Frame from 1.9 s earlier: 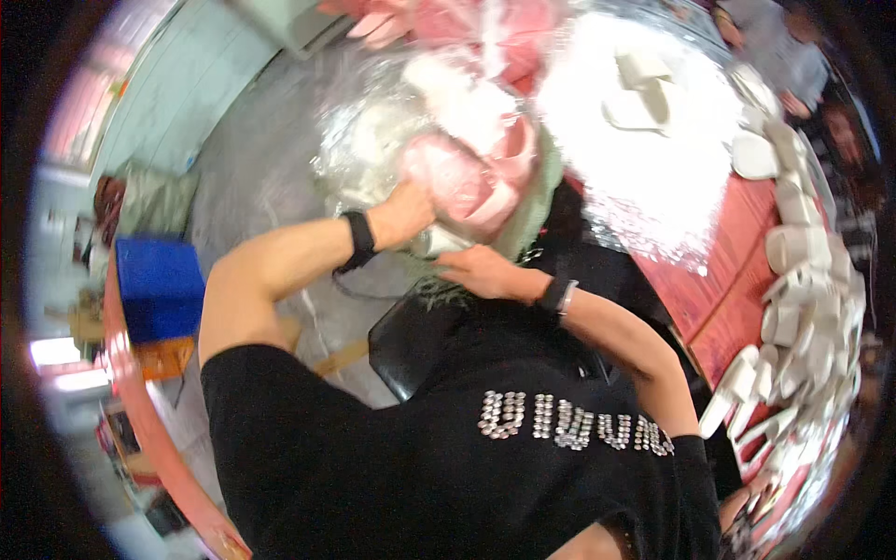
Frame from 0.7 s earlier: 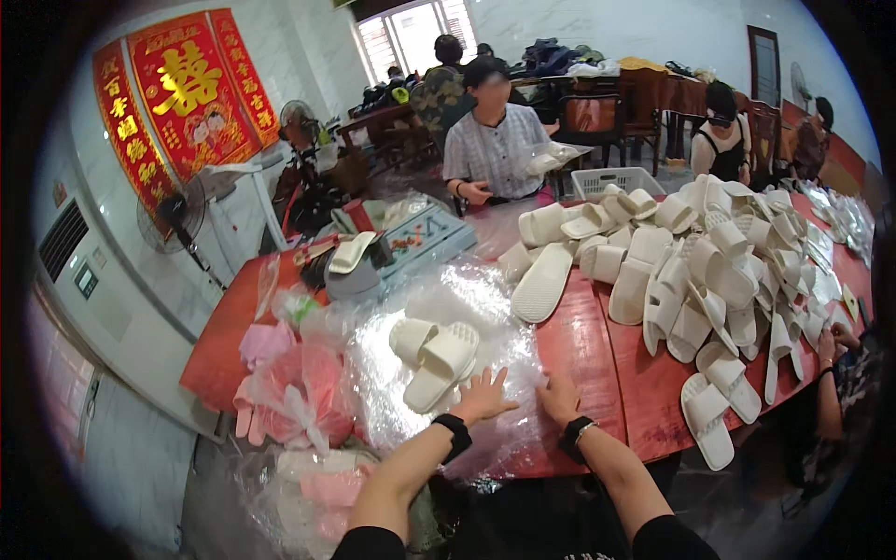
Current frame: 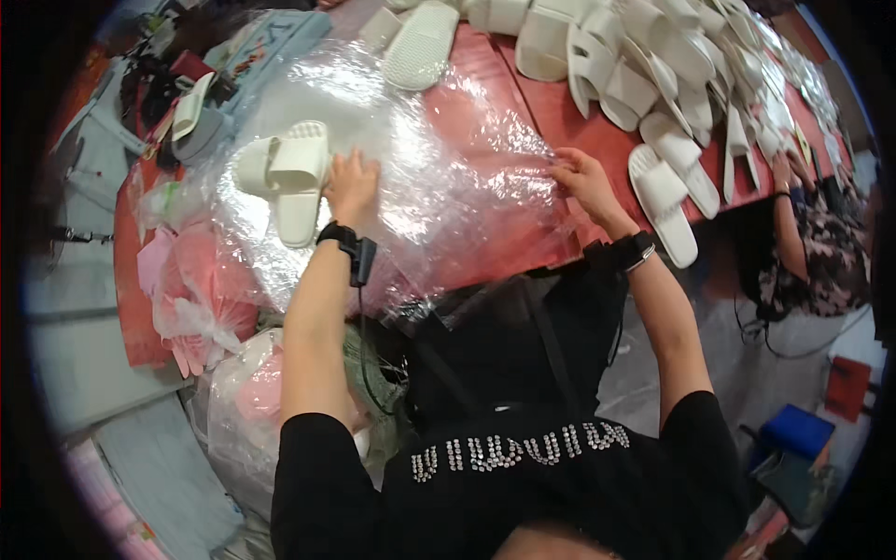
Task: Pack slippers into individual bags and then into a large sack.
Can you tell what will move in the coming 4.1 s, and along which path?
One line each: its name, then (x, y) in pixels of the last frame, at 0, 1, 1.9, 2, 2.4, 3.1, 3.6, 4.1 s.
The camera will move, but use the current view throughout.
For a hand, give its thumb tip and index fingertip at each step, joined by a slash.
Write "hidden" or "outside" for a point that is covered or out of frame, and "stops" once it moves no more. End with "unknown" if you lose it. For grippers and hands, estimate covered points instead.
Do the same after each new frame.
clear plastic bag: (483, 189) (531, 236) (501, 176) (504, 172) (520, 189) (497, 211) (515, 194) (505, 177)
pair of white slippers: (672, 185) (672, 185) (672, 185) (672, 185) (672, 185) (672, 185) (672, 195) (650, 190)
left hand: (376, 162)/(355, 148) (556, 215)/(551, 207) (428, 123)/(406, 101) (423, 155)/(402, 140) (460, 232)/(490, 210) (464, 223)/(481, 196) (666, 208)/(679, 180) (643, 177)/(647, 168)
right hand: (552, 166)/(550, 158) (593, 226)/(596, 211) (575, 210)/(554, 199) (577, 189)/(567, 172) (554, 195)/(552, 179) (528, 294)/(522, 279) (539, 274)/(531, 258) (538, 264)/(531, 252)

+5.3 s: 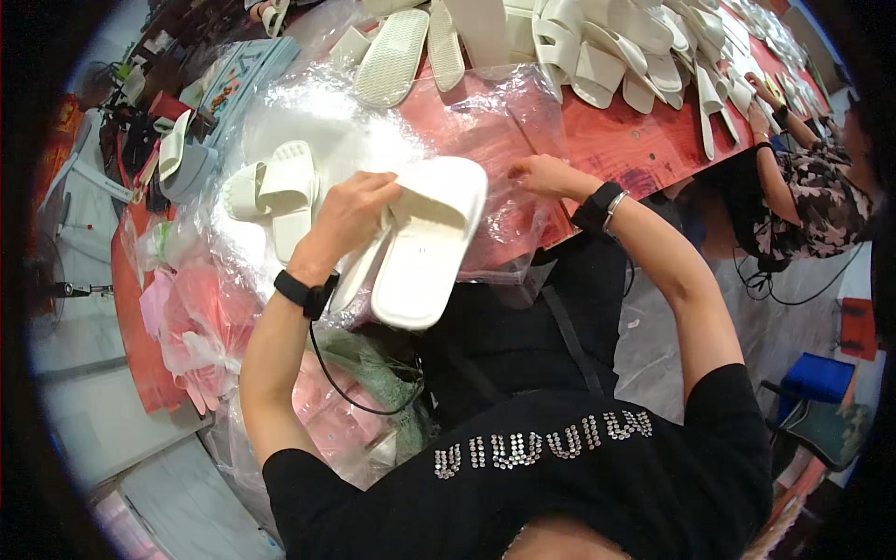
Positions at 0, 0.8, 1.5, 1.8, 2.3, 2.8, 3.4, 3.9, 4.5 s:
clear plastic bag: (497, 168) (480, 176) (460, 176) (521, 159) (538, 176) (501, 163) (505, 163) (527, 200) (514, 194)
pair of white slippers: (406, 238) (387, 196) (360, 193) (439, 214) (462, 245) (458, 223) (478, 193) (504, 179) (508, 168)
left hand: (377, 202)/(393, 191) (385, 191)/(370, 185) (334, 192)/(334, 178) (386, 203)/(394, 201) (449, 232)/(437, 219) (438, 207)/(435, 198) (453, 194)/(441, 174) (469, 168)/(464, 158) (517, 235)/(519, 215)
right hand: (522, 183)/(510, 175) (527, 209)/(504, 185) (536, 199)/(518, 172) (541, 190)/(520, 162) (530, 216)/(512, 178) (509, 250)/(484, 194) (521, 280)/(476, 233) (540, 342)/(488, 336) (572, 280)/(559, 257)

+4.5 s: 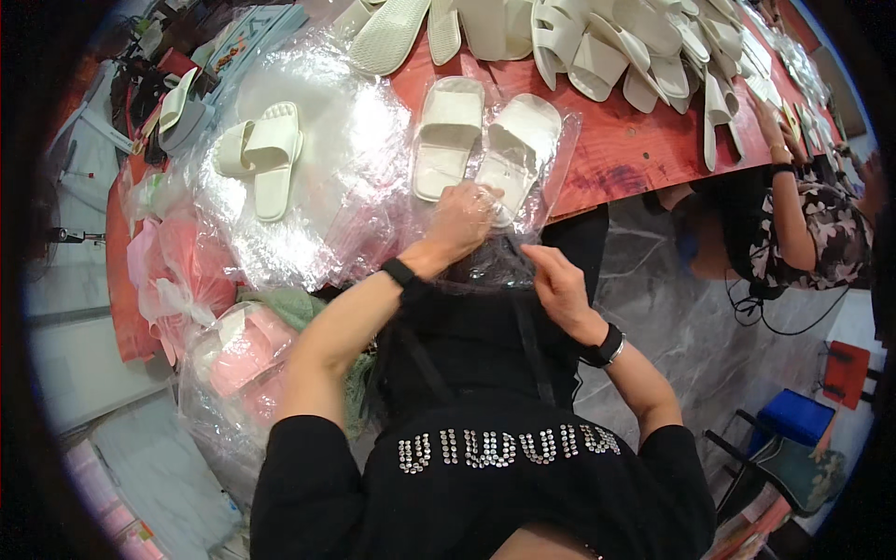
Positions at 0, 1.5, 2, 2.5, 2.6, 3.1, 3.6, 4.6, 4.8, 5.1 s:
clear plastic bag: (490, 175) (493, 180) (500, 177) (511, 177) (481, 171) (239, 375) (245, 379) (268, 367) (271, 372) (277, 359)
pair of white slippers: (486, 147) (490, 176) (497, 173) (510, 172) (480, 166) (233, 374) (239, 376) (268, 365) (271, 369) (278, 354)
left hand: (490, 219)/(494, 198) (412, 185)/(408, 186) (440, 176)/(433, 181) (478, 213)/(468, 191) (445, 230)/(444, 189) (232, 431)/(202, 395) (253, 414)/(227, 401) (295, 391)/(260, 379) (303, 393)/(269, 384) (305, 372)/(267, 370)
right hand: (540, 272)/(528, 245) (540, 218)/(535, 219) (546, 235)/(548, 218) (541, 217)/(521, 210) (525, 209)/(504, 201) (305, 404)/(302, 390) (295, 366)/(258, 371) (283, 278)/(287, 278) (280, 279)/(283, 280) (286, 274)/(289, 276)

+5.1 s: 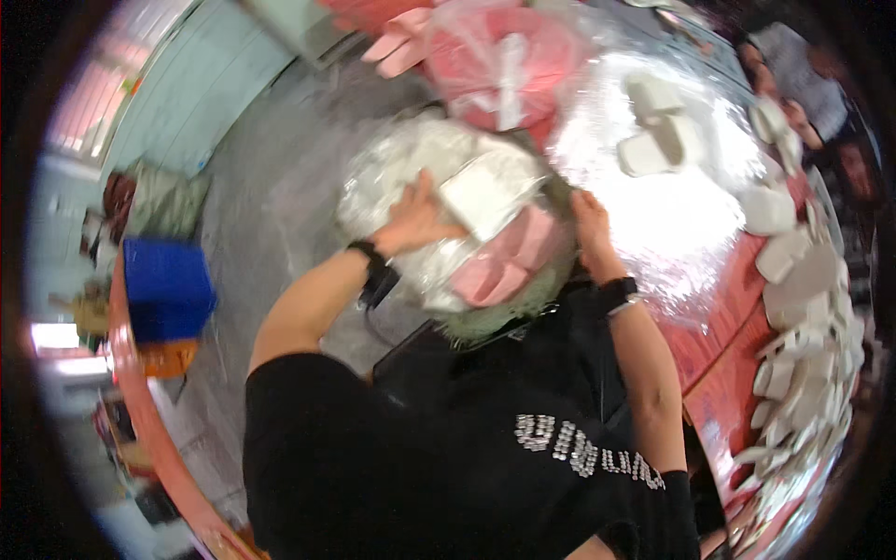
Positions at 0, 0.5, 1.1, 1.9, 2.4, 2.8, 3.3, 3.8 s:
clear plastic bag: (455, 189) (445, 177) (449, 155) stops
pair of white slippers: (462, 189) (449, 179) (452, 156) stops
clear plastic bag: hidden hidden (650, 242) (692, 287) (718, 315) (755, 371) (715, 337) (692, 301)
left hand: (467, 230)/(435, 179) (428, 206)/(435, 151) (671, 245)/(687, 206) (670, 210)/(678, 187) (716, 259)/(715, 243) (766, 343)/(768, 333) (704, 276)/(708, 265) (699, 253)/(720, 233)
right hand: (579, 192)/(569, 190) (643, 233)/(668, 211) (656, 269)/(662, 250) (751, 315)/(748, 313) (766, 350)/(765, 342) (719, 351)/(727, 327) (691, 364)/(722, 352) (636, 367)/(665, 337)

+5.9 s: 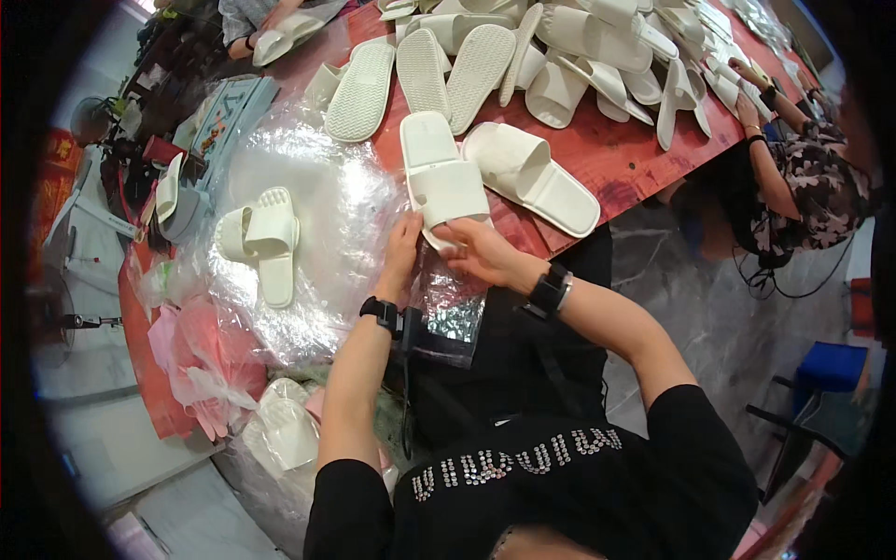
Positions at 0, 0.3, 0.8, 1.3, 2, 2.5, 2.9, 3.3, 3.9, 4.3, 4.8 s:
clear plastic bag: (451, 287) (451, 287) (451, 287) (451, 287) (451, 287) (451, 287) (458, 268) (439, 209) (458, 234) (461, 223) (457, 221)
white slipper: (444, 179) (449, 182) (445, 179) (451, 191) (435, 283) (459, 289) (465, 304) (431, 346) (308, 243) (322, 231) (310, 245)
white slipper: (532, 176) (527, 172) (545, 155) (514, 221) (489, 228) (486, 229) (491, 236) (446, 275) (370, 238) (385, 227) (368, 233)
left hand: (415, 213)/(429, 212) (458, 225)/(450, 204) (420, 213)/(419, 195) (421, 216)/(426, 206) (445, 229)/(478, 207) (473, 260)/(481, 233) (464, 276)/(474, 256) (417, 303)/(425, 288) (338, 227)/(330, 228) (354, 220)/(343, 221) (328, 233)/(326, 232)
right hand: (455, 216)/(442, 222) (522, 156)/(532, 148) (533, 155)/(532, 125) (510, 218)/(490, 172) (491, 275)/(472, 264) (488, 252)/(473, 236) (516, 195)/(513, 180) (468, 193)/(469, 152) (482, 158)/(478, 120) (477, 304)/(451, 270) (477, 263)/(472, 253)

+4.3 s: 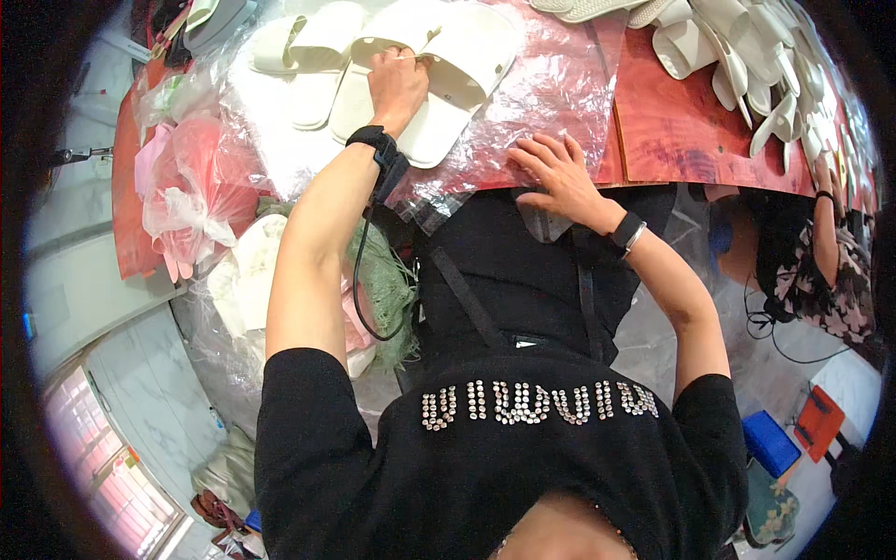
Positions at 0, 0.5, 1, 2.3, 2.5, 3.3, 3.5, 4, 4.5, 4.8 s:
clear plastic bag: (539, 112) (536, 108) (538, 103) (605, 118) (590, 84) (553, 98) (554, 121) (541, 125) (607, 37) outside
white slipper: (381, 63) (363, 73) (361, 53) (456, 117) (445, 115) (469, 113) (482, 115) (468, 129) (517, 78) (553, 22)
white slipper: (459, 81) (440, 79) (428, 80) (507, 191) (494, 176) (531, 169) (541, 169) (540, 162) (670, 100) (686, 19)
left hand: (424, 62)/(408, 61) (390, 66)/(386, 65) (374, 66)/(381, 48) (474, 159)/(474, 145) (454, 149)/(451, 138) (497, 145)/(496, 133) (454, 148)/(460, 128) (429, 103)/(437, 79) outside outside
right hand: (525, 199)/(515, 152) (544, 157)/(542, 145) (567, 127)/(556, 117) (575, 149)/(528, 103) (567, 167)/(515, 124) (557, 203)/(520, 180) (570, 219)/(574, 191) (555, 204)/(560, 200) (797, 115)/(793, 105) (810, 46)/(798, 30)

